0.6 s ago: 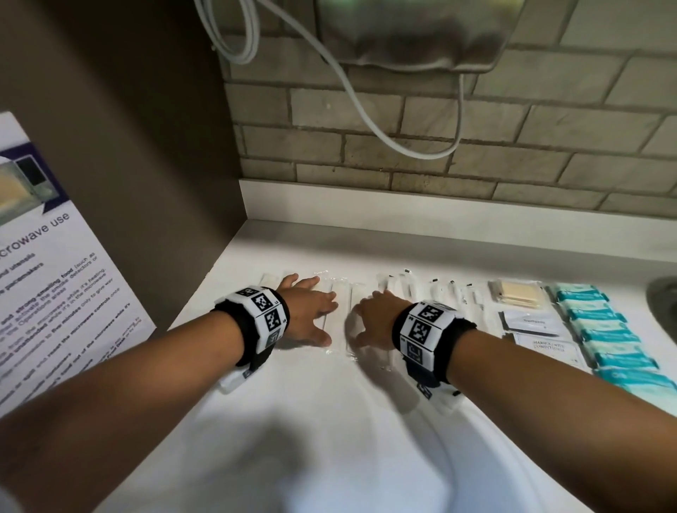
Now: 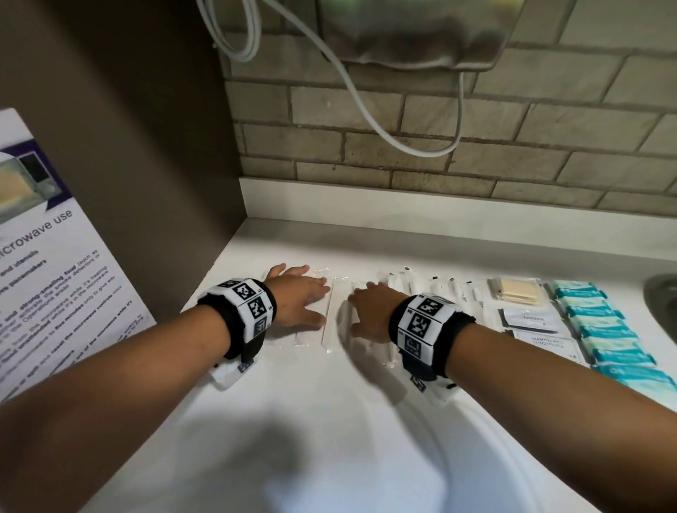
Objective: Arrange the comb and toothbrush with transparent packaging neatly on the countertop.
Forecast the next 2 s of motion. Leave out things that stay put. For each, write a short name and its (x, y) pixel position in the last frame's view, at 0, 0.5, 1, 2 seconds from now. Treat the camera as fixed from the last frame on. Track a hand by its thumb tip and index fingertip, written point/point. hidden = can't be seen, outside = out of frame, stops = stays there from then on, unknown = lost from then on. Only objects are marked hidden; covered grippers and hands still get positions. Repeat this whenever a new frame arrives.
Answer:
left hand: (329, 320)/(329, 286) (311, 336)/(312, 299) (286, 333)/(288, 298) (264, 321)/(265, 293)
right hand: (348, 327)/(355, 309) (332, 338)/(336, 327) (302, 331)/(310, 310) (281, 329)/(294, 310)

